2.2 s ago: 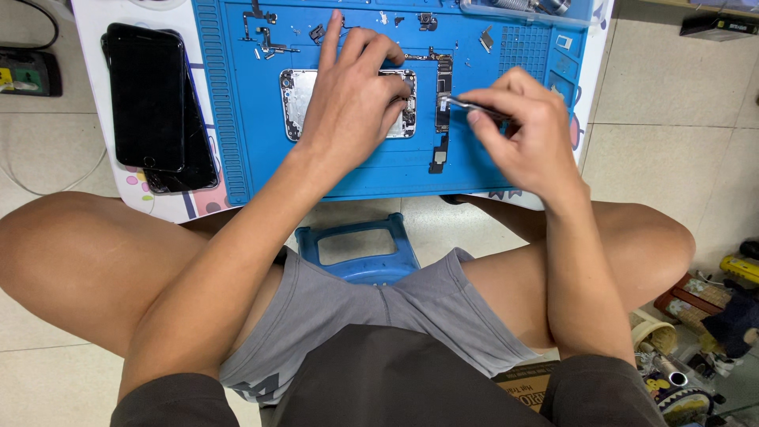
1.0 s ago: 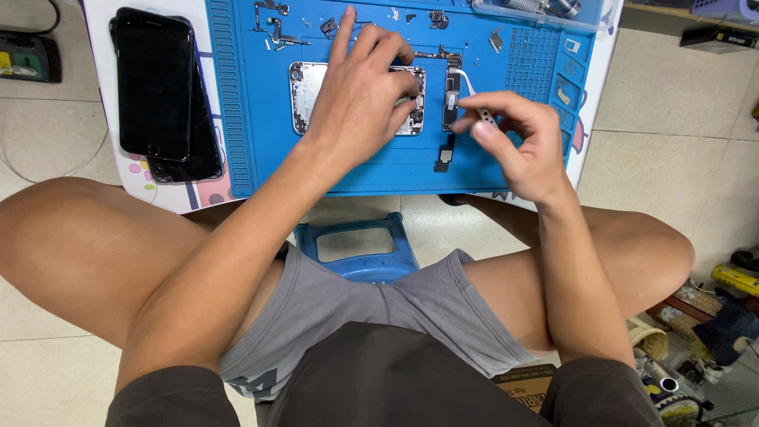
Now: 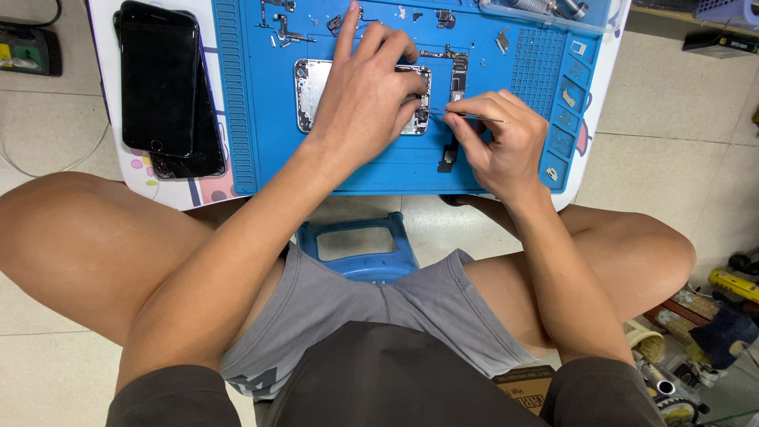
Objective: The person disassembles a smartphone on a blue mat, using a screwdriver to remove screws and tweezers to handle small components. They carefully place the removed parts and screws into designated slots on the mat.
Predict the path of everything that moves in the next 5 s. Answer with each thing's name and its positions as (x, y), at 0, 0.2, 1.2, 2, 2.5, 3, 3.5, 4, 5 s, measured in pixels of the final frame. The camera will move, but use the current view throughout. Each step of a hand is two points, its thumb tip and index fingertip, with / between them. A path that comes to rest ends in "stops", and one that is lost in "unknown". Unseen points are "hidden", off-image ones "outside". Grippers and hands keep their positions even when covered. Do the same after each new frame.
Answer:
metal tweezers: (468, 115) (467, 115) (482, 97) (489, 91) (492, 91) (531, 76) (441, 115) (439, 106) (469, 91)
left hand: (423, 97)/(420, 93) (423, 93)/(419, 92) (422, 93)/(419, 92) (414, 91)/(420, 83) (396, 74)/(401, 81) (407, 83)/(411, 80) (409, 90)/(406, 79) (407, 81)/(414, 83) (400, 87)/(404, 92)
right hand: (444, 111)/(449, 109) (447, 109)/(452, 109) (459, 95)/(453, 103) (468, 86)/(461, 98) (472, 88)/(465, 97) (512, 81)/(486, 79) (452, 111)/(428, 93) (453, 105)/(423, 81) (453, 87)/(448, 87)

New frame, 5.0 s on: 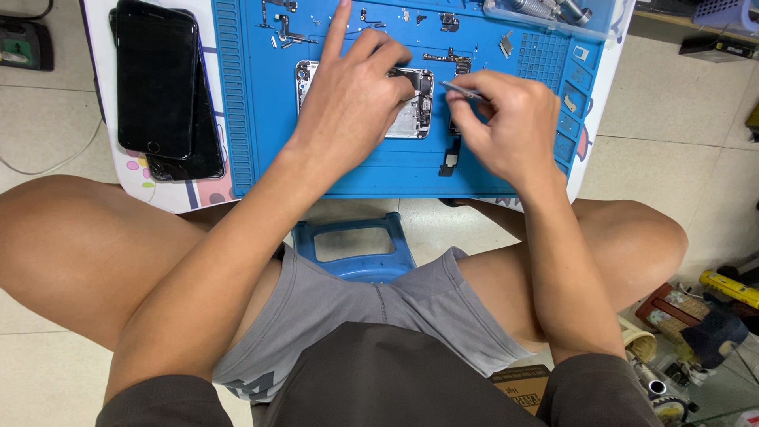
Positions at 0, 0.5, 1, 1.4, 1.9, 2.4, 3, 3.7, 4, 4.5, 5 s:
metal tweezers: (472, 95) (517, 74) (512, 78) (505, 79) (472, 95) (437, 108) (421, 106) (412, 119) (427, 119) (402, 105) (410, 94)
left hand: (401, 90)/(406, 95) (418, 88)/(411, 95) (406, 97)/(397, 89) (402, 85)/(395, 103) (400, 89)/(391, 85) (391, 91)/(385, 90) (359, 85)/(368, 88) (361, 83)/(370, 84) (371, 111)/(374, 96) (371, 92)/(364, 91) (370, 84)/(366, 92)
right hand: (456, 91)/(451, 90) (492, 68)/(497, 84) (485, 71)/(490, 88) (481, 74)/(482, 86) (450, 93)/(456, 103) (425, 110)/(421, 102) (415, 110)/(415, 105) (417, 122)/(416, 112) (420, 129)/(420, 124) (399, 111)/(391, 106) (406, 101)/(390, 95)

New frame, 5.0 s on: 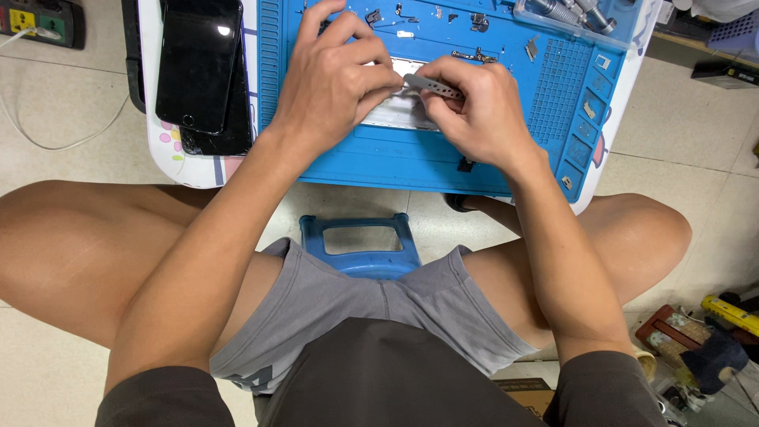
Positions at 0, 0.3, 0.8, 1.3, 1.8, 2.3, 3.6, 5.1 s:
metal tweezers: (440, 88) (454, 74) (475, 78) (498, 87) (506, 102) (496, 101) (438, 111) (500, 107)
left hand: (403, 75)/(398, 83) (400, 74)/(394, 82) (421, 71)/(424, 79) (460, 83)/(459, 87) (460, 84)/(466, 92) (454, 92)/(457, 101) (411, 88)/(418, 76) (465, 86)/(462, 112)
right hand: (436, 95)/(420, 87) (439, 75)/(433, 79) (434, 84)/(438, 82) (455, 94)/(459, 100) (466, 103)/(476, 86) (462, 104)/(468, 93) (448, 117)/(451, 102) (463, 105)/(469, 93)

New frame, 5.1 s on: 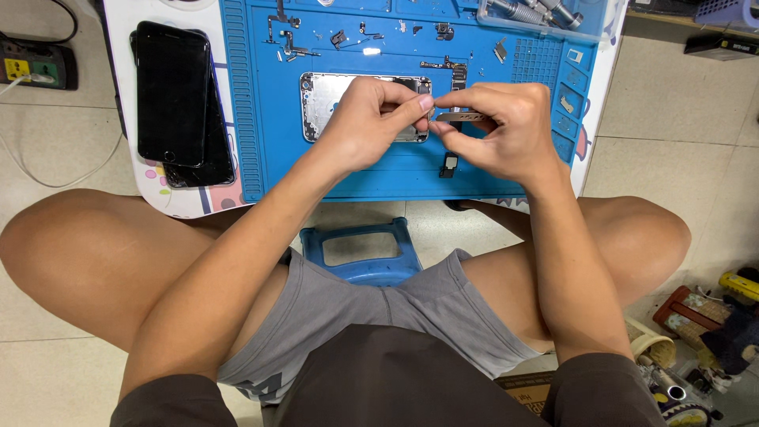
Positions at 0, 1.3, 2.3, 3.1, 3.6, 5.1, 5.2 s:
metal tweezers: (467, 116) (438, 106) (454, 82) stops
left hand: (431, 98)/(433, 123) (387, 119)/(411, 109) (386, 121)/(417, 103) (384, 124)/(418, 107) (383, 124)/(420, 106) (393, 129)/(420, 104) (393, 128)/(419, 104)
right hand: (432, 117)/(435, 105) (429, 114)/(432, 102) (431, 94)/(460, 108) (429, 95)/(466, 108) (428, 93)/(454, 103) stops

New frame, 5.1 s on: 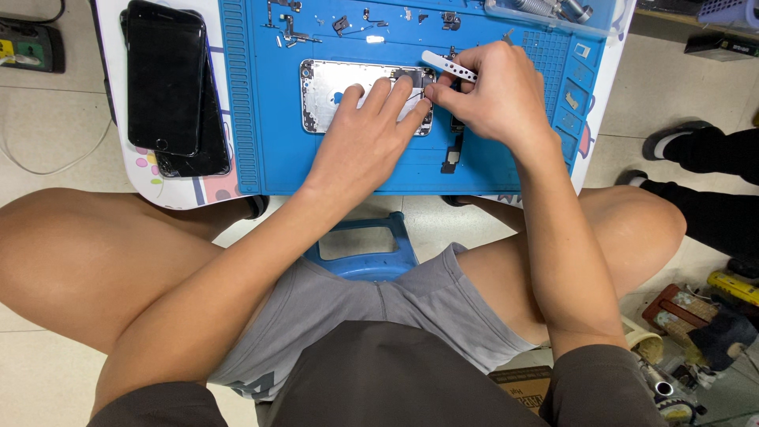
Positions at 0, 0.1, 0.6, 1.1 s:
metal tweezers: (457, 70) (458, 71) (543, 38) (558, 77)
small metal phone component: (429, 82) (430, 83) (509, 42) hidden
right hand: (434, 87)/(453, 98) (433, 86)/(455, 99) (520, 35)/(501, 73) (530, 82)/(568, 121)

